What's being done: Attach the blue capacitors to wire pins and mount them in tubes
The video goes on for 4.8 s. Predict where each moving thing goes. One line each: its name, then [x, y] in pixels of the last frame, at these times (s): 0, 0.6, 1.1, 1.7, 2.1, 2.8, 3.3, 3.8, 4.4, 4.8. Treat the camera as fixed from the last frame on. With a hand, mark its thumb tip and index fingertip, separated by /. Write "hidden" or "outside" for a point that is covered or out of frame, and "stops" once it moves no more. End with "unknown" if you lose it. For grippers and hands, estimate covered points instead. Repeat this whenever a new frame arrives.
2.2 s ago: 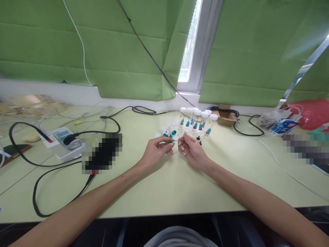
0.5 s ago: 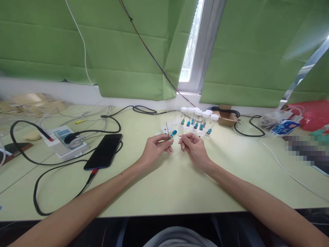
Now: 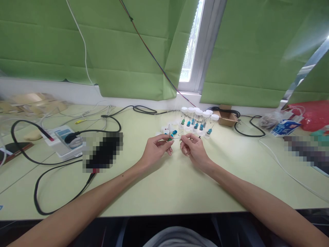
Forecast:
right hand: [183, 136]/[186, 142] [184, 135]/[183, 139] [184, 135]/[182, 137] [186, 132]/[184, 141] [185, 133]/[184, 141] [182, 136]/[183, 135] [183, 136]/[186, 142] [183, 135]/[184, 140] [183, 136]/[180, 137] [185, 134]/[183, 141]

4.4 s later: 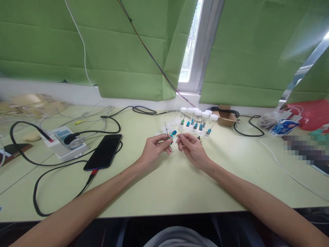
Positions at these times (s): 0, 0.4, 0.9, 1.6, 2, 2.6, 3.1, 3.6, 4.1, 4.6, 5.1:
green capacitor with wire pin: [170, 137] [170, 139] [171, 141] [170, 137] [170, 138] [170, 139] [169, 137] [170, 138] [171, 138] [169, 144] [168, 145]
thin bent metal pin: [177, 137] [178, 139] [178, 142] [177, 138] [177, 139] [177, 139] [177, 138] [177, 138] [177, 140] [174, 143] [173, 146]
right hand: [182, 137]/[180, 137] [184, 135]/[182, 141] [184, 134]/[183, 141] [182, 136]/[183, 137] [182, 135]/[185, 142] [182, 135]/[185, 142] [182, 137]/[180, 137] [183, 136]/[182, 140] [180, 139]/[181, 144] [177, 144]/[176, 147] [174, 149]/[173, 152]

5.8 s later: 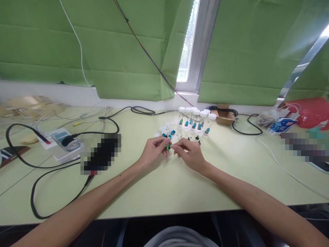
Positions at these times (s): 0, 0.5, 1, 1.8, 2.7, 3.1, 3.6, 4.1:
thin bent metal pin: [173, 145] [176, 142] [173, 143] [175, 142] [176, 138] [178, 143] stops
left hand: [171, 140]/[171, 147] [174, 143]/[176, 146] [171, 141]/[172, 145] [172, 142]/[173, 145] [169, 139]/[170, 143] [170, 143]/[170, 144] [172, 143]/[170, 146] [173, 147]/[171, 145]
right hand: [174, 147]/[176, 152] [178, 141]/[180, 147] [176, 145]/[175, 144] [176, 142]/[180, 147] [179, 139]/[178, 143] [181, 143]/[179, 147] [180, 145]/[178, 146] [179, 138]/[177, 135]

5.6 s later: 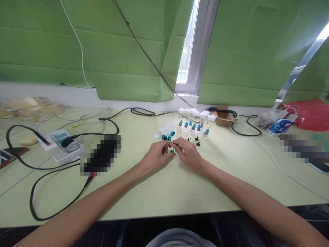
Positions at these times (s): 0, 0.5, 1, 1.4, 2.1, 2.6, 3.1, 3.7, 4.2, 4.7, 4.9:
green capacitor with wire pin: [172, 151] [170, 151] [169, 150] [170, 150] [171, 151] [170, 146] [167, 144] [169, 145] [170, 144] [169, 140] [169, 140]
small black plastic plug: [188, 140] [188, 140] [188, 140] [187, 141] [186, 141] [176, 143] [171, 147] [171, 146] [173, 144] stops
left hand: [175, 153]/[172, 151] [173, 152]/[175, 149] [173, 151]/[172, 153] [172, 150]/[172, 149] [173, 151]/[173, 150] [171, 142]/[171, 146] [167, 139]/[167, 143] stops
right hand: [175, 145]/[171, 148] [173, 146]/[167, 148] [187, 135]/[186, 135] [188, 139]/[188, 140] [188, 138]/[188, 140] [176, 140]/[180, 142] [174, 145]/[175, 146] [172, 149]/[170, 148] [173, 147]/[174, 144] stops

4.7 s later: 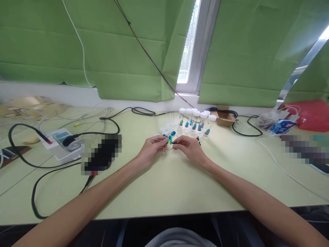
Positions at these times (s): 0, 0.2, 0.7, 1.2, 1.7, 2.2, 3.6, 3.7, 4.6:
right hand: [174, 145]/[173, 144] [175, 145]/[174, 143] [176, 142]/[176, 141] [176, 144]/[175, 139] [176, 141]/[176, 140] [178, 137]/[177, 142] [175, 143]/[174, 140] [175, 143]/[174, 141] [178, 137]/[176, 146]

